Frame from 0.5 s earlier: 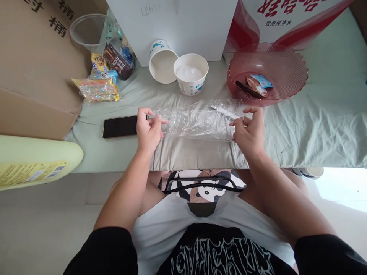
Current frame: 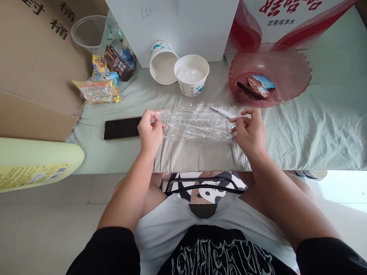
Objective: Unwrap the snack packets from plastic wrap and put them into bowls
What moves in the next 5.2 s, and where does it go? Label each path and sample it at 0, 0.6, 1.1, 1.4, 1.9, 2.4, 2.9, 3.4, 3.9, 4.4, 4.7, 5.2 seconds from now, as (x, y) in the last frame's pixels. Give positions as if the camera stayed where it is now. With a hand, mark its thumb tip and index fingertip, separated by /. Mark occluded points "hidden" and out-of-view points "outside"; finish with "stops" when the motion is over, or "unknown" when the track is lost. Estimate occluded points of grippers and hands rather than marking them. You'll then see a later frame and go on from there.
clear plastic wrap sheet: (197, 123) (202, 121) (202, 123) (202, 123) (198, 120) (198, 117) (196, 119) (192, 116) (194, 116) (193, 119) (193, 118) (188, 123)
left hand: (162, 118)/(156, 121) (162, 120)/(167, 117) (169, 126)/(170, 112) (169, 125)/(169, 114) (166, 122)/(161, 108) (167, 123)/(162, 105) (173, 120)/(172, 111) (166, 121)/(159, 100) (167, 121)/(166, 108) (166, 119)/(163, 104) (165, 120)/(161, 107) (160, 127)/(158, 129)
right hand: (237, 122)/(240, 116) (244, 116)/(244, 115) (241, 118)/(236, 118) (241, 118)/(236, 118) (235, 122)/(232, 109) (239, 124)/(232, 118) (214, 139)/(206, 129) (204, 145)/(198, 132) (207, 140)/(204, 130) (210, 139)/(207, 131) (210, 138)/(208, 130) (206, 139)/(204, 129)

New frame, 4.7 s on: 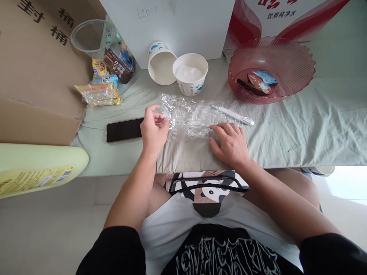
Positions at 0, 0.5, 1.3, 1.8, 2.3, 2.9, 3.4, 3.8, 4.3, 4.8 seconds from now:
clear plastic wrap sheet: (194, 118) (189, 123) (193, 132) (197, 130) (198, 126) (199, 125) (196, 121) (197, 129) (203, 121) (205, 113)
left hand: (165, 121)/(161, 108) (161, 127)/(159, 130) (169, 145)/(168, 136) (169, 134)/(170, 133) (186, 149)/(198, 134) (177, 144)/(190, 127) (183, 152)/(190, 132) (185, 143)/(196, 139) (189, 137)/(199, 134) (189, 137)/(198, 135)
right hand: (211, 137)/(209, 129) (207, 138)/(205, 128) (213, 130)/(213, 120) (217, 121)/(216, 111) (213, 130)/(210, 116) (218, 135)/(210, 127) (200, 150)/(194, 143) (208, 143)/(203, 140) (205, 167)/(198, 162) (219, 132)/(219, 137)

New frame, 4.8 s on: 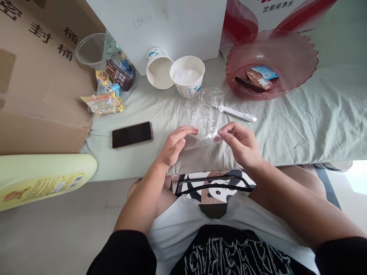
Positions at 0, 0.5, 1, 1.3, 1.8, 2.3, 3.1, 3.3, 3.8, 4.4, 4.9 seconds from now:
clear plastic wrap sheet: (204, 115) (203, 119) (202, 126) (204, 131) (205, 132) (205, 124) (205, 131) (204, 134) (206, 139) (207, 146) (226, 130)
left hand: (189, 139)/(199, 137) (194, 128)/(193, 132) (192, 129)/(191, 128) (191, 131)/(190, 123) (189, 134)/(186, 120) (196, 137)/(198, 126) (195, 137)/(191, 121) (194, 135)/(186, 120) (196, 139)/(191, 124) (196, 140)/(191, 123) (196, 135)/(192, 126)
right hand: (219, 133)/(219, 138) (215, 131)/(218, 119) (219, 127)/(220, 114) (220, 127)/(222, 112) (219, 127)/(215, 121) (202, 147)/(193, 136) (220, 128)/(214, 124) (214, 136)/(211, 136) (219, 130)/(221, 117) (218, 135)/(218, 113) (216, 135)/(218, 129)

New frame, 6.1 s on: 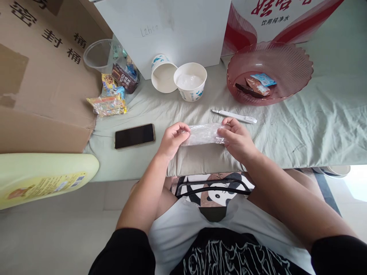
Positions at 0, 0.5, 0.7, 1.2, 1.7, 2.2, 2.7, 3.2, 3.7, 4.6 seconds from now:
clear plastic wrap sheet: (204, 134) (215, 117) (210, 125) (210, 129) (208, 128) (204, 131) (209, 123) (209, 129) (208, 129) (205, 119)
left hand: (191, 133)/(188, 132) (187, 122)/(181, 122) (208, 127)/(201, 117) (211, 125)/(213, 122) (217, 133)/(219, 125) (205, 126)/(208, 122) (212, 129)/(204, 122) (213, 134)/(206, 121) (211, 132)/(202, 122) (202, 119)/(193, 118)
right hand: (217, 128)/(223, 125) (221, 128)/(224, 130) (213, 135)/(218, 137) (213, 126)/(205, 130) (211, 128)/(201, 135) (207, 128)/(213, 121) (214, 124)/(219, 124) (212, 121)/(216, 125) (213, 118)/(217, 124) (217, 124)/(219, 120)

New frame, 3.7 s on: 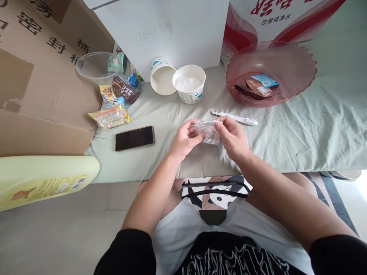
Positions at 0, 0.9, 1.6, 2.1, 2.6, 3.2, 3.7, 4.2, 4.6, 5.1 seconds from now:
clear plastic wrap sheet: (207, 131) (204, 121) (191, 76) (187, 77) hidden hidden hidden hidden hidden hidden
plastic-wrapped yellow snack packet: (110, 117) (110, 117) (110, 117) (110, 117) (110, 117) (110, 117) (114, 118) (108, 113) (199, 132) (200, 125)
left hand: (210, 135)/(202, 124) (201, 122)/(192, 120) (188, 67)/(185, 75) (192, 67)/(183, 75) (189, 95)/(189, 88) (131, 100)/(128, 93) (122, 119)/(106, 112) (116, 115)/(93, 104) (198, 130)/(196, 116) (188, 130)/(190, 122)
right hand: (211, 121)/(216, 126) (216, 126)/(219, 122) (222, 123)/(220, 115) (224, 118)/(222, 110) (224, 117)/(222, 110) (217, 126)/(215, 119) (211, 132)/(209, 125) (211, 132)/(209, 125) (213, 139)/(205, 125) (212, 133)/(206, 126)

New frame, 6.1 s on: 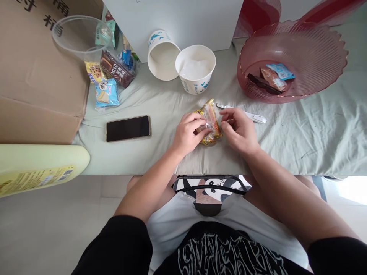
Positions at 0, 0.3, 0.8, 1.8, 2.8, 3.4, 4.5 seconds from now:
plastic-wrapped yellow snack packet: (209, 122) (209, 122) (206, 122) (207, 118) (183, 105) (195, 110) (168, 100)
white craft knife: (245, 115) (245, 115) (245, 115) (245, 115) (236, 116) (215, 120) (213, 126)
left hand: (211, 129)/(208, 126) (208, 128)/(208, 125) (204, 131)/(204, 127) (208, 123)/(198, 113) (189, 111)/(178, 103) (204, 119)/(188, 112) (170, 100)/(165, 92)
right hand: (221, 124)/(215, 115) (214, 124)/(206, 120) (210, 128)/(203, 124) (213, 129)/(206, 126) (234, 119)/(233, 115) (211, 122)/(210, 129) (212, 130)/(207, 131)

